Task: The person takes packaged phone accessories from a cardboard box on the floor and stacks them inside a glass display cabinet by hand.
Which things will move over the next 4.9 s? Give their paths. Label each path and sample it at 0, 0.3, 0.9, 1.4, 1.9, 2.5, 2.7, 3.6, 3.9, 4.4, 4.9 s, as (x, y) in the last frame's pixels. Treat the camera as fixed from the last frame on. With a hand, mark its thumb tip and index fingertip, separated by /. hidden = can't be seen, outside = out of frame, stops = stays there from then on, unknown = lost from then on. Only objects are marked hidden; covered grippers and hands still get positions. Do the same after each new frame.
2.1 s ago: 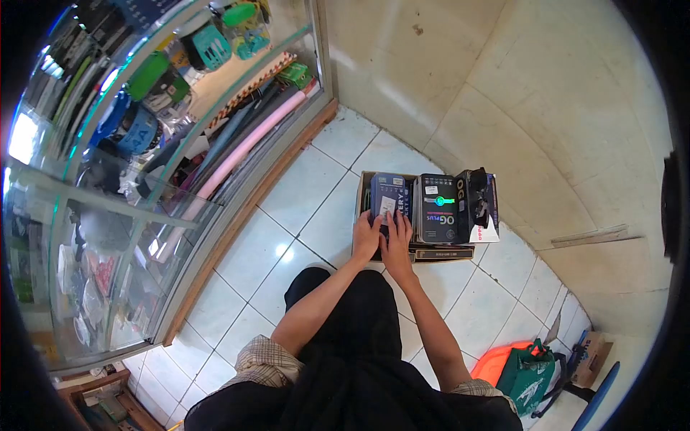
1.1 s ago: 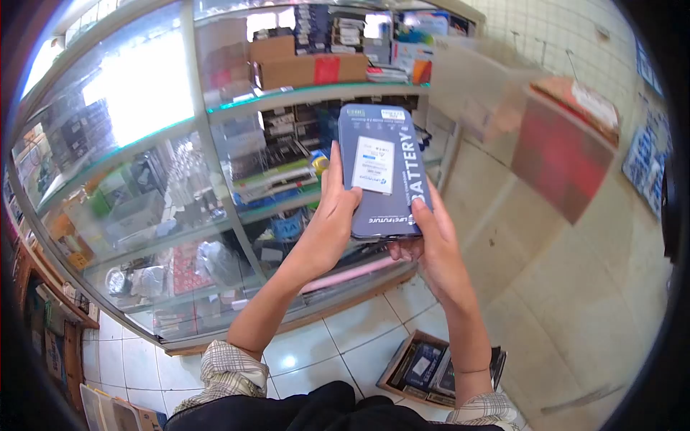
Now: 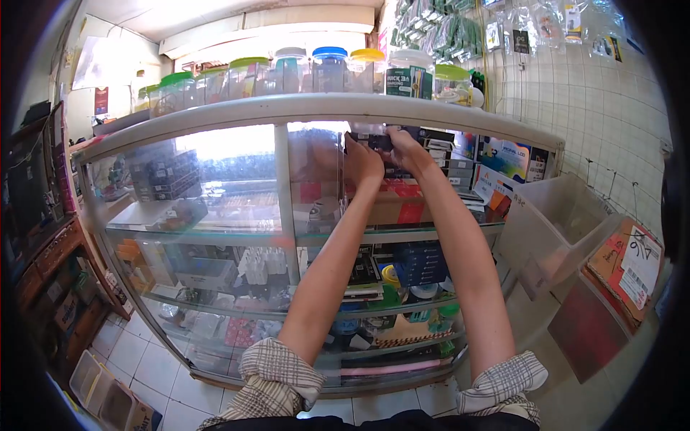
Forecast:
left hand: (364, 145)/(343, 131) (362, 147)/(346, 132) (358, 140)/(345, 127) (360, 141)/(344, 131) (383, 141)/(352, 127) (448, 385)/(455, 384) outside outside outside outside outside/(425, 424)
right hand: (384, 126)/(377, 131) (381, 127)/(381, 131) (383, 138)/(382, 130) (380, 138)/(381, 132) (399, 142)/(396, 121) (472, 400)/(470, 393) outside outside outside outside outside

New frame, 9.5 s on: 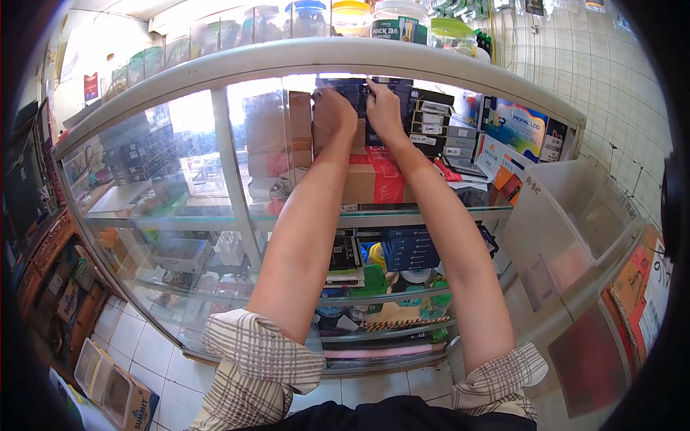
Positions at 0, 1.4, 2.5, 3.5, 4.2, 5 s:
black and gold screen glass box: hidden hidden outside outside outside (467, 216)
left hand: (329, 86)/(318, 80) (404, 294)/(416, 284) outside outside outside (443, 250)/(448, 228)
right hand: (372, 95)/(367, 79) (427, 299)/(424, 286) outside outside outside (483, 261)/(497, 239)

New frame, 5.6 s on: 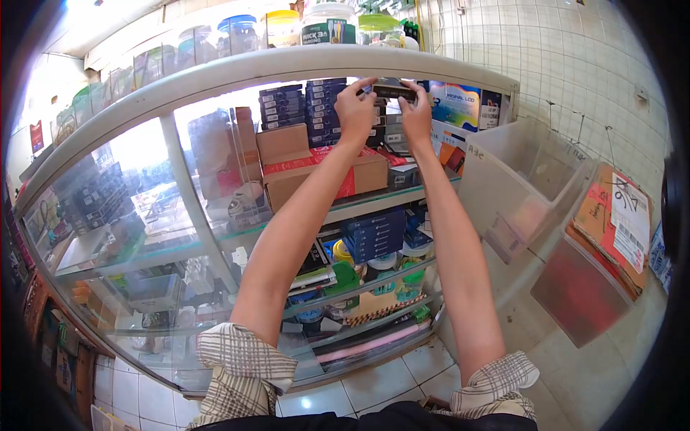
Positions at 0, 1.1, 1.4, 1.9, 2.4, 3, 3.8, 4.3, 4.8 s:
black and gold screen glass box: (392, 91) (370, 83) stops
black OG Plus screen protector packs: outside outside outside outside outside (465, 429) outside outside (382, 364)
left hand: (377, 95)/(374, 79) (354, 107)/(352, 75) (373, 107)/(362, 80) (406, 384)/(414, 379) (398, 430)/(405, 427) outside/(449, 429) outside/(447, 429) outside/(389, 419) (356, 370)/(363, 335)
right hand: (396, 98)/(404, 81) (376, 101)/(387, 73) (405, 123)/(409, 110) (414, 402)/(410, 396) outside outside outside outside (406, 372)/(407, 352)

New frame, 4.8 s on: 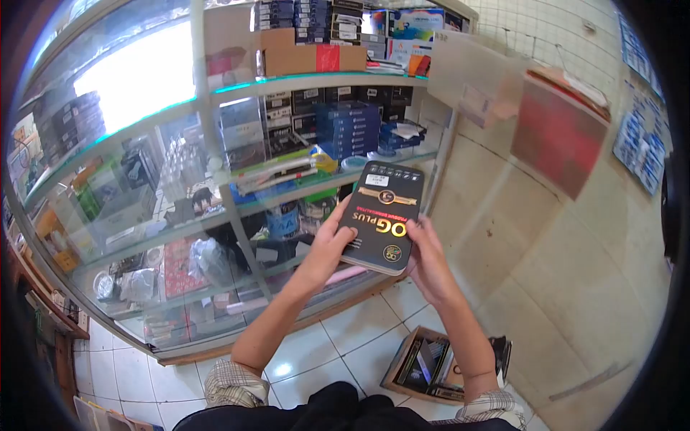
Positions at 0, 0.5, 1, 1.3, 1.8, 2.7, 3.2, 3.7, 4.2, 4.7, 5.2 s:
black OG Plus screen protector packs: (382, 217) (354, 27) (313, 29) (308, 30) (308, 33) stops
brown LCD box: (455, 372) (455, 372) (455, 372) (455, 372) (455, 372) (455, 372) (455, 372) (463, 358) (459, 359) (415, 343) (373, 91)
left hand: (351, 233)/(354, 197) (331, 27)/(300, 22) (290, 31)/(292, 22) (278, 36)/(275, 23) (288, 34)/(271, 26) (354, 74)/(352, 59) (411, 358)/(416, 353) (445, 370)/(449, 359) (442, 368)/(443, 356) (390, 345)/(396, 332) (299, 89)/(336, 81)
right hand: (410, 220)/(404, 212) (384, 25)/(383, 34) (326, 20)/(362, 32) (331, 32)/(337, 43) (335, 36)/(342, 41) (384, 66)/(387, 52) (428, 369)/(429, 362) (449, 378)/(464, 370) (449, 376)/(463, 367) (418, 360)/(430, 338) (412, 118)/(415, 85)

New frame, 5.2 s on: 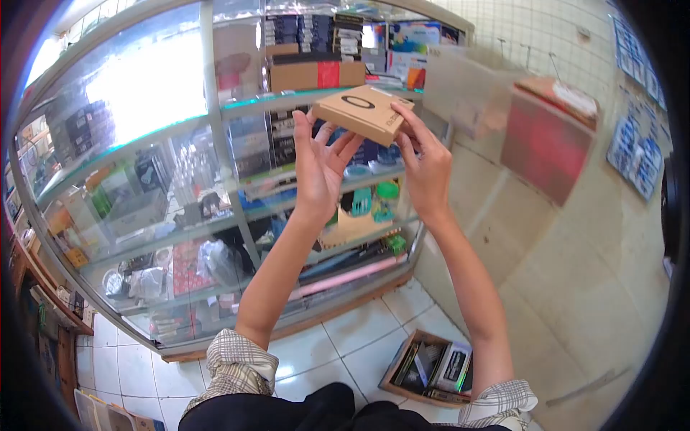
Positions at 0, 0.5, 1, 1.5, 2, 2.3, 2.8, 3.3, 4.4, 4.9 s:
brown LCD box: (362, 113) (311, 30) (289, 41) (302, 48) stops
silver holographic box: (453, 369) (453, 369) (453, 369) (453, 369) (453, 369) (453, 369) (453, 369) (454, 363) (395, 303) (396, 72)
left hand: (299, 113)/(332, 103) (329, 51)/(295, 34) (295, 46)/(261, 38) (285, 53)/(262, 44) (286, 54)/(265, 47) (313, 60)/(290, 45) (416, 317)/(422, 313) (437, 376)/(437, 367) (374, 318)/(377, 311) (386, 84)/(385, 74)
right hand: (399, 135)/(401, 105) (333, 36)/(335, 27) (303, 46)/(304, 38) (332, 55)/(335, 46) (331, 61)/(334, 47) (359, 62)/(360, 46) (456, 323)/(452, 316) (442, 378)/(458, 372) (410, 337)/(421, 314) (414, 80)/(416, 79)

